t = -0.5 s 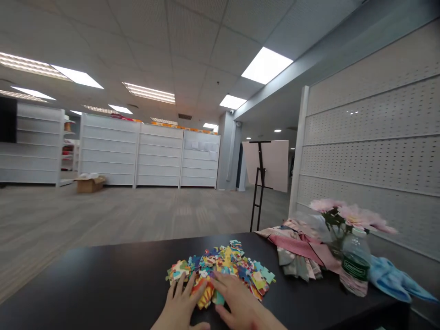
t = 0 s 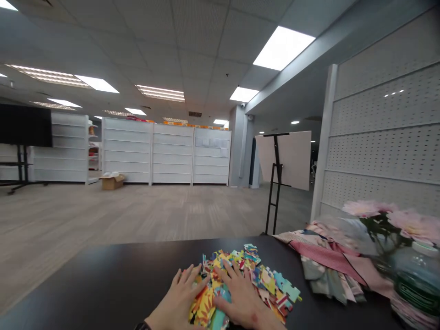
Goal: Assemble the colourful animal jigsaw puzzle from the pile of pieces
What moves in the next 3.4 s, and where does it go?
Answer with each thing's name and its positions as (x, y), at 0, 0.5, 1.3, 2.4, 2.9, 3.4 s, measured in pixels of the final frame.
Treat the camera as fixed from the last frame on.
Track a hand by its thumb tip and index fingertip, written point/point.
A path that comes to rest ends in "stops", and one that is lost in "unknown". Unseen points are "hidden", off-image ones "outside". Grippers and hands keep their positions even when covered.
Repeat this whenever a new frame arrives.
pile of colourful jigsaw pieces: (237, 286) (226, 293) (217, 287) (217, 292) stops
left hand: outside/(211, 278) outside/(188, 287) outside/(217, 271) outside/(214, 293) (201, 320)/(199, 272) outside/(198, 290)
right hand: (213, 302)/(214, 268) (192, 289)/(196, 264) (214, 299)/(216, 278) (219, 272)/(227, 281) (209, 267)/(211, 265) (205, 282)/(210, 283)

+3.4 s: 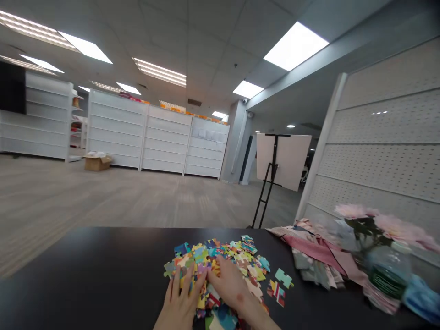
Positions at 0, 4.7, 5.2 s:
pile of colourful jigsaw pieces: (221, 275) (218, 265) (223, 275)
left hand: (209, 322)/(203, 273) (211, 260)/(203, 236) (222, 267)/(219, 253)

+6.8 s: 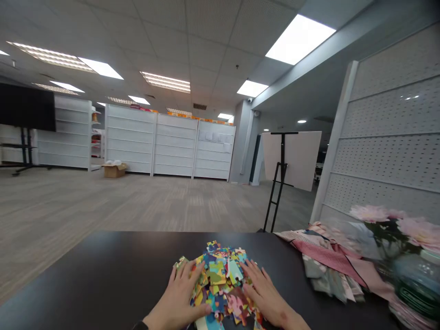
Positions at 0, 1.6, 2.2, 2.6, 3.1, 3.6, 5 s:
pile of colourful jigsaw pieces: (220, 284) (222, 283) (220, 286) (229, 283) (220, 280) (232, 273) (223, 305)
left hand: (213, 308)/(204, 263) (215, 290)/(217, 266) outside/(237, 292) (228, 284)/(224, 260) (194, 304)/(206, 273) (222, 275)/(218, 246) outside/(187, 298)
right hand: (242, 283)/(240, 263) (234, 309)/(231, 283) (240, 305)/(238, 276) unknown

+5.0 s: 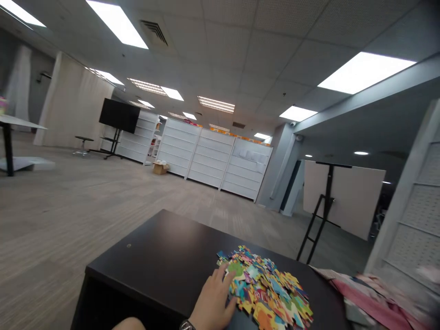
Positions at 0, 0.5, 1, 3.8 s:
pile of colourful jigsaw pieces: (265, 289) (265, 290) (266, 285) (266, 278)
left hand: (232, 302)/(236, 274) (226, 281)/(227, 265) (247, 319)/(252, 287) (205, 291)/(200, 284)

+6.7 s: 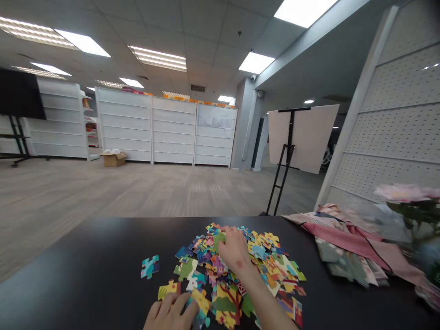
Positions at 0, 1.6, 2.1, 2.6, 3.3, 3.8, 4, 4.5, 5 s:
yellow and orange lion puzzle section: (170, 294) (170, 294) (170, 294) (170, 294) outside outside outside (162, 327) (162, 327)
orange jigsaw piece: hidden (216, 265) (194, 269) (156, 283) outside outside outside hidden hidden
grey, teal and yellow jigsaw piece: hidden hidden hidden hidden (204, 298) (204, 298) (204, 298) (204, 298) (206, 307)
right hand: (226, 242)/(222, 233) (265, 322)/(258, 287) unknown

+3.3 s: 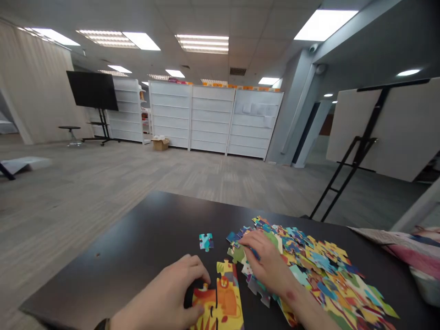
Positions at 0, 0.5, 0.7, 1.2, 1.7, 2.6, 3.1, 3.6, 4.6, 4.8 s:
grey, teal and yellow jigsaw piece: (258, 289) (258, 289) (258, 289) (258, 289) (262, 300) (239, 286) (176, 259) (197, 264) (206, 247) (203, 242)
yellow jigsaw piece with teal and grey curve: hidden hidden hidden (310, 321) (288, 309) (292, 314) (289, 315) (287, 301) (218, 277) (217, 262)
left hand: (197, 311)/(210, 294) outside/(210, 314) outside/(210, 314) (224, 285)/(228, 290) (260, 320)/(269, 307) (242, 304)/(251, 268) (175, 273)/(181, 248) (190, 282)/(206, 247) (215, 250)/(206, 227) (208, 244)/(200, 225)
right hand: (245, 247)/(237, 247) (236, 293)/(228, 274) (234, 308)/(227, 278) (285, 242)/(272, 239) outside/(299, 323) outside/(294, 305) outside/(297, 299) (289, 306)/(278, 273) (217, 268)/(219, 242) (214, 271)/(217, 253)

